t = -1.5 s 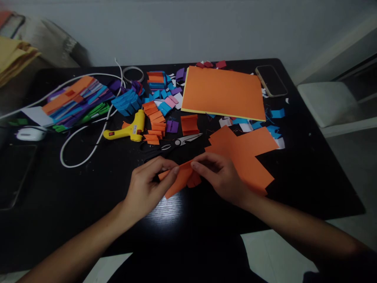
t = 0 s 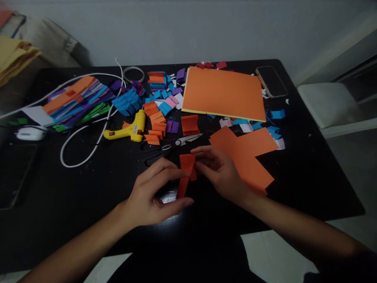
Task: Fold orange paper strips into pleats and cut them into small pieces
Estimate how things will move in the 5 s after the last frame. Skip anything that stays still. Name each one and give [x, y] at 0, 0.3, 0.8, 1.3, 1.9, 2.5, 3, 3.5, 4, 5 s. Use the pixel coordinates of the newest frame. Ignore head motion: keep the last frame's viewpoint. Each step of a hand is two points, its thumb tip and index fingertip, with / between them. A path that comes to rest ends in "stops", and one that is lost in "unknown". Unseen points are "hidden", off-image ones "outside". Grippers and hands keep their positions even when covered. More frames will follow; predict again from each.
small folded orange paper strip: [186, 174] [193, 177] [194, 180] [189, 182] [188, 180] [191, 194] [197, 199] [190, 191] [186, 194] [184, 169]
left hand: [191, 195]/[189, 178] [193, 202]/[194, 183] [182, 182]/[192, 174] [178, 172]/[176, 172] [183, 184]/[174, 181] [178, 185]/[181, 188] [179, 190]/[188, 185] [176, 185]/[181, 182] [176, 186]/[180, 186] [182, 177]/[179, 174]
right hand: [193, 163]/[192, 153] [195, 163]/[194, 155] [195, 163]/[194, 162] [191, 166]/[192, 164] [188, 172]/[187, 158] [190, 174]/[187, 169] [187, 177]/[182, 175] [186, 171]/[184, 173] [194, 191]/[185, 188] [186, 175]/[187, 168]

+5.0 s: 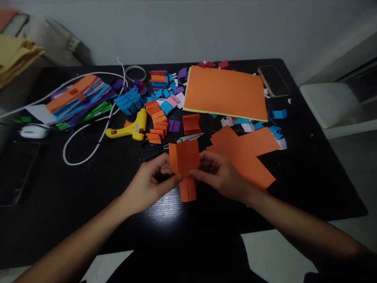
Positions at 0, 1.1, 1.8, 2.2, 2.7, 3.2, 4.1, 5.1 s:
small folded orange paper strip: [186, 167] [186, 171] [186, 171] [186, 170] [185, 170] [184, 169] [187, 166] [181, 175]
left hand: [183, 175]/[180, 173] [184, 172]/[183, 173] [188, 177]/[186, 168] [186, 176]/[178, 173] [186, 175]/[176, 172] [186, 174]/[181, 168] [176, 167]/[171, 157] [180, 167]/[177, 162]
right hand: [188, 174]/[188, 167] [185, 175]/[189, 168] [185, 181]/[186, 166] [186, 180]/[187, 165] [188, 173]/[190, 166] [189, 169]/[188, 161] [187, 173]/[189, 155] [188, 168]/[187, 165]

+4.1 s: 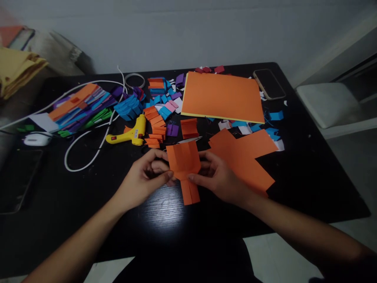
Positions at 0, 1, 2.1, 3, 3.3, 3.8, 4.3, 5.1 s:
small folded orange paper strip: [186, 170] [180, 179] [186, 177] [185, 176] [182, 173] [183, 166] [187, 166] [185, 172]
left hand: [175, 172]/[169, 161] [178, 171]/[176, 166] [182, 177]/[184, 176] [178, 171]/[176, 177] [167, 162]/[164, 167] [178, 171]/[175, 160] [181, 174]/[179, 171] [184, 181]/[182, 171]
right hand: [186, 177]/[188, 159] [187, 172]/[186, 169] [188, 175]/[192, 165] [189, 170]/[189, 168] [189, 168]/[192, 164] [190, 168]/[188, 164] [184, 180]/[188, 164] [187, 174]/[189, 169]

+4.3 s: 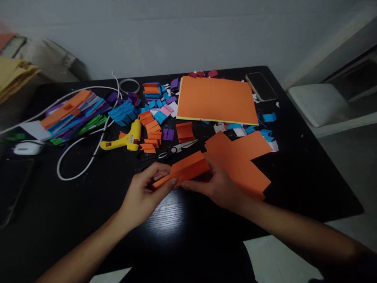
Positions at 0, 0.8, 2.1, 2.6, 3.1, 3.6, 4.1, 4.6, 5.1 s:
small folded orange paper strip: [183, 171] [181, 177] [181, 184] [178, 173] [177, 176] [178, 178] [178, 177] [180, 176] [184, 177]
left hand: [177, 179]/[175, 176] [180, 185]/[178, 175] [176, 183]/[178, 184] [171, 173]/[171, 177] [183, 180]/[177, 183] [180, 178]/[179, 179] [184, 181]/[180, 180] [177, 181]/[171, 164] [180, 189]/[184, 175]
right hand: [181, 185]/[184, 169] [183, 179]/[185, 173] [182, 182]/[182, 182] [199, 151]/[193, 156] [181, 178]/[185, 177] [181, 181]/[183, 176] [182, 176]/[183, 172] [185, 178]/[185, 172] [183, 179]/[185, 169]

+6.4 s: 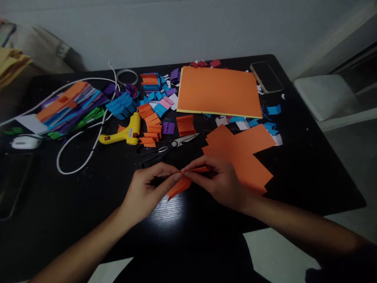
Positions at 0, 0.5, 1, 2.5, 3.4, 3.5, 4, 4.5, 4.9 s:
small folded orange paper strip: [183, 181] [185, 180] [186, 180] [178, 165] [181, 172] [181, 172] [180, 177] [183, 185] [183, 184]
left hand: [182, 175]/[182, 176] [180, 177]/[181, 177] [181, 178]/[181, 181] [176, 172]/[178, 174] [180, 174]/[178, 178] [180, 174]/[179, 178] [183, 175]/[183, 178] [185, 183]/[181, 191] [185, 181]/[181, 189]
right hand: [184, 175]/[184, 171] [184, 175]/[186, 169] [184, 176]/[186, 170] [185, 168]/[185, 164] [181, 176]/[185, 172] [180, 177]/[184, 172] [178, 184]/[185, 172] [184, 169]/[187, 170] [184, 170]/[187, 165]

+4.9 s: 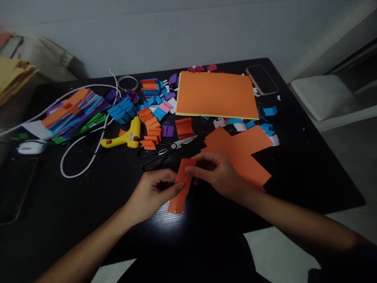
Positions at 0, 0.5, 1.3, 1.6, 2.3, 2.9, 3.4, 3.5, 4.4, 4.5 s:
small folded orange paper strip: [182, 186] [182, 189] [179, 172] [182, 183] [184, 186] [182, 184] [182, 179] [182, 179] [180, 175] [180, 175]
left hand: [185, 182]/[181, 190] [188, 183]/[186, 190] [178, 172]/[181, 173] [176, 175]/[178, 174] [173, 175]/[179, 175] [177, 174]/[178, 175] stops
right hand: [183, 171]/[186, 167] [183, 170]/[190, 171] [179, 179]/[186, 171] [184, 174]/[184, 170] [186, 171]/[182, 171] [180, 179]/[184, 168] [179, 179]/[179, 177] [179, 178]/[178, 177] [183, 175]/[188, 170] [183, 175]/[188, 170]

